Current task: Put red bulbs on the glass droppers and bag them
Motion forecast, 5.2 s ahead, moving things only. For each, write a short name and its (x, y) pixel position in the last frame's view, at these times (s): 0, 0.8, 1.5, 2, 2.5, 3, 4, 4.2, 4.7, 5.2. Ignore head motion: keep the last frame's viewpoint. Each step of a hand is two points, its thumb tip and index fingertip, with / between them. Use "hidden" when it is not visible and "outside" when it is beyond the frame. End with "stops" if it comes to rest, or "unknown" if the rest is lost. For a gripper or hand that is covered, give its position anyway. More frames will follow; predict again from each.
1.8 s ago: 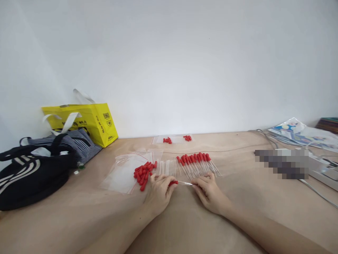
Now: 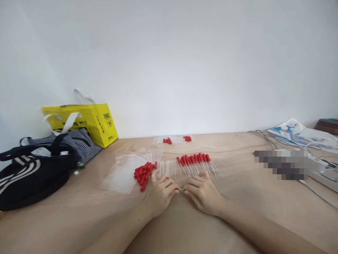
red rubber bulb: (175, 189) (179, 160) hidden hidden hidden hidden hidden hidden hidden hidden
glass dropper tube: (183, 189) (183, 168) hidden hidden hidden hidden hidden hidden hidden hidden
red rubber bulb: hidden hidden hidden (170, 177) (179, 185) (176, 185) (176, 190) (177, 192) (175, 190) (174, 187)
glass dropper tube: hidden hidden hidden (181, 166) (193, 176) (192, 181) (185, 190) (185, 191) (183, 190) (182, 188)
left hand: (177, 189)/(179, 191) (152, 179)/(152, 174) (153, 176)/(155, 176) (165, 181)/(171, 180) (174, 186)/(179, 188) (176, 187)/(178, 184) (178, 189)/(179, 194) (178, 191)/(179, 196) (178, 190)/(179, 193) (176, 187)/(179, 189)
right hand: (187, 191)/(184, 193) (185, 164)/(186, 165) (181, 166)/(181, 167) (184, 165)/(186, 168) (203, 180)/(196, 179) (198, 183)/(193, 184) (194, 191)/(189, 193) (191, 192)/(189, 196) (188, 191)/(183, 194) (186, 190)/(182, 192)

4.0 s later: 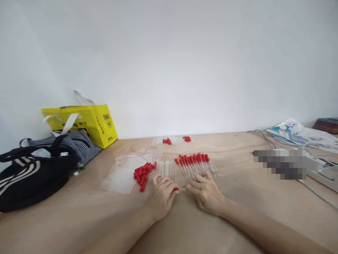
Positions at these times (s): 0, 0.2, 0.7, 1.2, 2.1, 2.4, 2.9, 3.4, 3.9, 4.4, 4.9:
red rubber bulb: (176, 190) (176, 192) (175, 190) (174, 187) (192, 161) hidden hidden hidden hidden hidden hidden
glass dropper tube: hidden hidden hidden hidden hidden hidden hidden (184, 168) (192, 184) (186, 186) (183, 189)
left hand: (177, 189)/(178, 193) (178, 191)/(179, 195) (178, 190)/(179, 193) (175, 186)/(178, 189) (154, 176)/(154, 175) (148, 174)/(148, 170) (152, 169)/(154, 165) (155, 166)/(158, 167) (168, 196)/(174, 193) (174, 188)/(175, 188) (176, 189)/(178, 191)
right hand: (193, 191)/(189, 193) (190, 191)/(188, 196) (187, 190)/(183, 194) (185, 190)/(181, 192) (191, 164)/(191, 162) (179, 168)/(181, 170) (177, 168)/(178, 169) (187, 171)/(188, 173) (197, 185)/(192, 187) (192, 188)/(187, 190) (190, 192)/(185, 195)

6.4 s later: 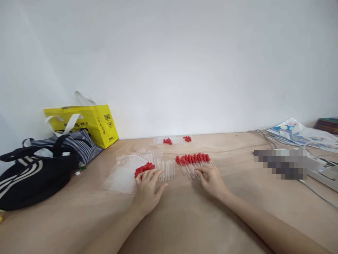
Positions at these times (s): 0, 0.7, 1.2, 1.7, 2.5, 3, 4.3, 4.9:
red rubber bulb: hidden hidden hidden (139, 171) (172, 185) (175, 184) (176, 192) (174, 192)
glass dropper tube: hidden hidden hidden hidden (192, 177) (188, 183) (186, 191) (184, 191)
left hand: (164, 184)/(165, 173) (149, 178)/(148, 174) (145, 172)/(143, 172) (141, 171)/(141, 171) (171, 186)/(173, 186) (175, 186)/(179, 186) (180, 193)/(181, 196) (178, 193)/(181, 194)
right hand: (198, 172)/(194, 174) (199, 166)/(198, 165) (192, 165)/(192, 167) (176, 167)/(177, 168) (200, 178)/(196, 181) (200, 188)/(189, 186) (194, 191)/(189, 195) (189, 191)/(186, 193)

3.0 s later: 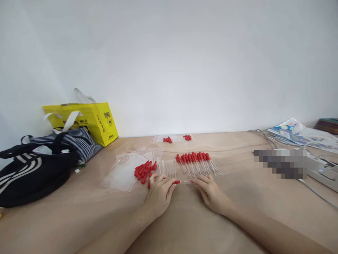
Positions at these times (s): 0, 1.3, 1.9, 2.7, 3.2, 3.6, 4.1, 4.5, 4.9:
red rubber bulb: (175, 182) (176, 191) (174, 190) (181, 159) hidden hidden hidden hidden hidden
glass dropper tube: (187, 182) (186, 189) (184, 189) (186, 166) hidden hidden hidden hidden hidden
red rubber bulb: hidden hidden hidden hidden hidden (148, 177) (167, 184) (173, 184) (175, 183)
left hand: (175, 184)/(179, 184) (180, 191)/(181, 194) (178, 191)/(181, 193) (155, 176)/(151, 168) (153, 176)/(146, 175) (148, 181)/(148, 181) (166, 186)/(170, 184) (172, 185)/(175, 186) (175, 184)/(178, 185)
right hand: (200, 186)/(189, 184) (194, 189)/(189, 193) (189, 190)/(186, 191) (187, 164)/(186, 163) (184, 165)/(184, 165) (178, 168)/(179, 169) (184, 167)/(183, 168) (201, 179)/(200, 185) (200, 183)/(191, 184)

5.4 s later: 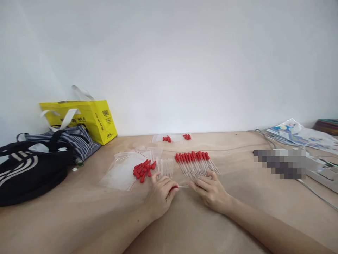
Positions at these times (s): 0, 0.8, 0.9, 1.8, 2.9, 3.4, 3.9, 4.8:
red rubber bulb: (175, 187) (178, 190) (177, 190) (177, 186) (191, 155) hidden hidden hidden
glass dropper tube: (185, 186) (186, 190) (185, 189) (185, 186) (194, 163) hidden hidden hidden
red rubber bulb: hidden hidden hidden hidden hidden (146, 167) (163, 176) (175, 182)
left hand: (177, 188)/(178, 191) (180, 190)/(181, 194) (181, 190)/(180, 192) (176, 186)/(182, 184) (146, 172)/(146, 168) (149, 166)/(149, 166) (160, 179)/(163, 177) (175, 183)/(177, 184)
right hand: (200, 187)/(189, 186) (192, 188)/(190, 193) (192, 187)/(190, 192) (189, 185)/(190, 188) (194, 160)/(194, 158) (173, 166)/(175, 167) (173, 165)/(173, 167) (194, 185)/(191, 188)

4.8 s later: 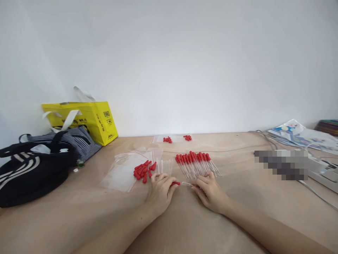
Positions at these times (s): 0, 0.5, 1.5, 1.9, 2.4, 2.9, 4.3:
red rubber bulb: (176, 183) (176, 185) (177, 190) (176, 191) (175, 182) (203, 160) hidden
glass dropper tube: (188, 184) (186, 187) (185, 190) (186, 191) (186, 184) (207, 168) hidden
left hand: (176, 185)/(178, 185) (178, 186)/(180, 190) (180, 191)/(180, 193) (178, 191)/(179, 194) (173, 182)/(176, 177) (156, 174)/(156, 166) (157, 165)/(154, 169)
right hand: (195, 187)/(192, 189) (194, 189)/(188, 192) (189, 190)/(185, 192) (193, 189)/(191, 194) (193, 185)/(191, 188) (205, 165)/(203, 162) (173, 167)/(174, 166)

